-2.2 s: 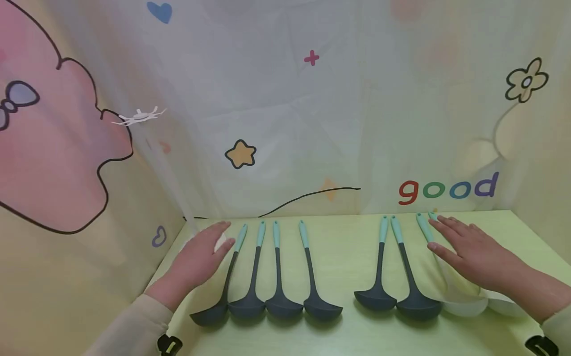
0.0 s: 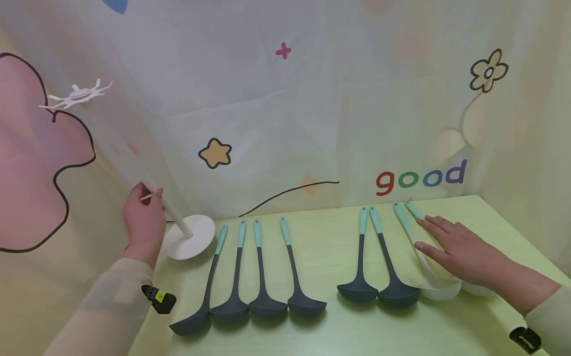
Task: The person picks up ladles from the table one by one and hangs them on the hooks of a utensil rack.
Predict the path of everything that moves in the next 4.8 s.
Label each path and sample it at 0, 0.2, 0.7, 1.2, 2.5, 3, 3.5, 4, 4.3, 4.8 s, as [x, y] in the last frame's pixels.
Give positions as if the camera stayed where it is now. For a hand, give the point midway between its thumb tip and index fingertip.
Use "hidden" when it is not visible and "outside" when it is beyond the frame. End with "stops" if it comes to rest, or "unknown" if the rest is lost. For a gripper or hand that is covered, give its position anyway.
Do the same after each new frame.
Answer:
white utensil rack: [137, 173] [157, 162] [229, 153] [290, 157] [316, 169] stops
left hand: [168, 183] [186, 174] [250, 169] [302, 173] [321, 182] stops

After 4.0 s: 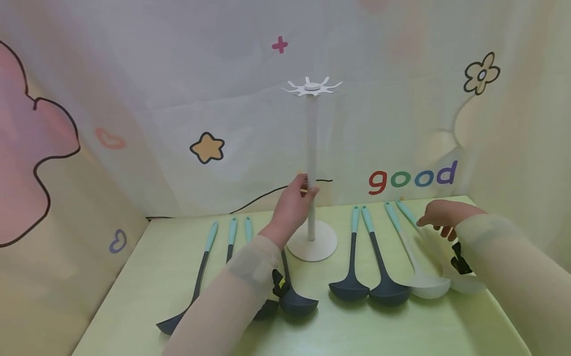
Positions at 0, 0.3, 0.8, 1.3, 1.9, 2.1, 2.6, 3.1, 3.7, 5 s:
white ladle with mint handle: [435, 247] [435, 247] [432, 244] [436, 245] [443, 232] [444, 225] [433, 207] [400, 189] [377, 166] [360, 164]
right hand: [416, 223] [410, 220] [414, 225] [416, 223] [422, 211] [424, 203] [416, 186] [385, 167] [368, 146] [352, 148]

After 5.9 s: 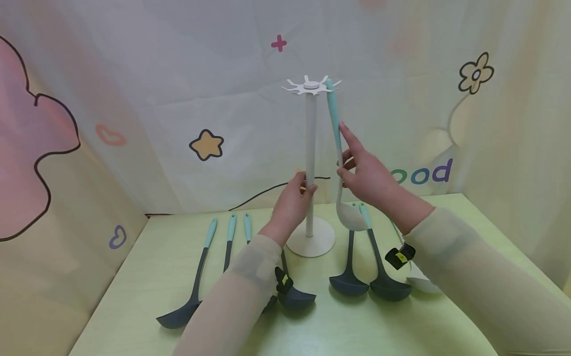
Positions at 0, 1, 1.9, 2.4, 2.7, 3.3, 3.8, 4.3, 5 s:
white ladle with mint handle: [340, 160] [331, 155] stops
right hand: [336, 149] [328, 153] [345, 171] [365, 183] [376, 191] [390, 210] [390, 220] stops

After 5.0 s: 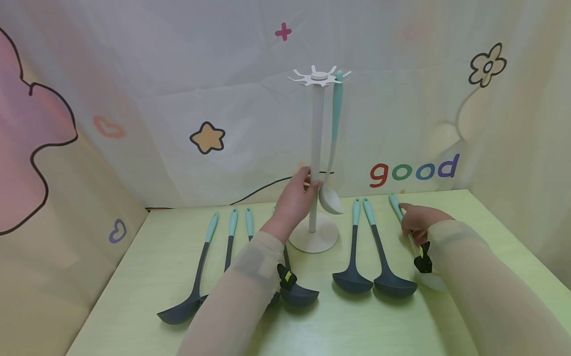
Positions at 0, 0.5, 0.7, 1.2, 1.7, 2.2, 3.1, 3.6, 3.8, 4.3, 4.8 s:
white ladle with mint handle: [413, 242] [412, 235] [410, 232] [407, 217] [400, 200] [380, 182] [362, 162] [356, 166] [355, 167] [349, 166] [341, 161]
right hand: [397, 217] [397, 208] [396, 204] [394, 188] [387, 172] [372, 154] [358, 140] [350, 144] [350, 144] [343, 146] [337, 145]

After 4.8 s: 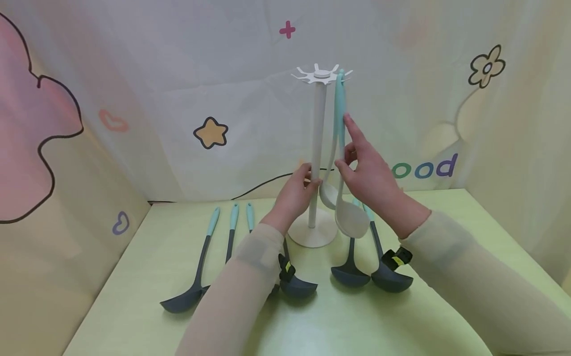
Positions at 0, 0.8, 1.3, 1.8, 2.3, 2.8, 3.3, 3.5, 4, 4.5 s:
right hand: [338, 142] [335, 146] [343, 155] [361, 165] [371, 192] [367, 212] [367, 219] stops

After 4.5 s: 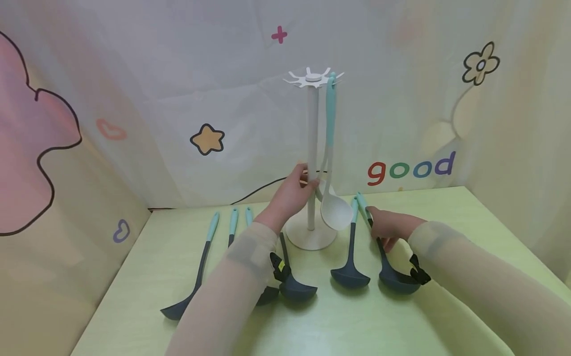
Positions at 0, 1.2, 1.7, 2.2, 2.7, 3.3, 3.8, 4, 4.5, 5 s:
black ladle with mint handle: [380, 245] [388, 208] [383, 188] [372, 172] [354, 172] [346, 172] [343, 171] [340, 171] [335, 170] [329, 167]
right hand: [365, 221] [376, 184] [375, 165] [366, 153] [349, 158] [342, 158] [338, 157] [336, 158] [332, 156] [328, 156]

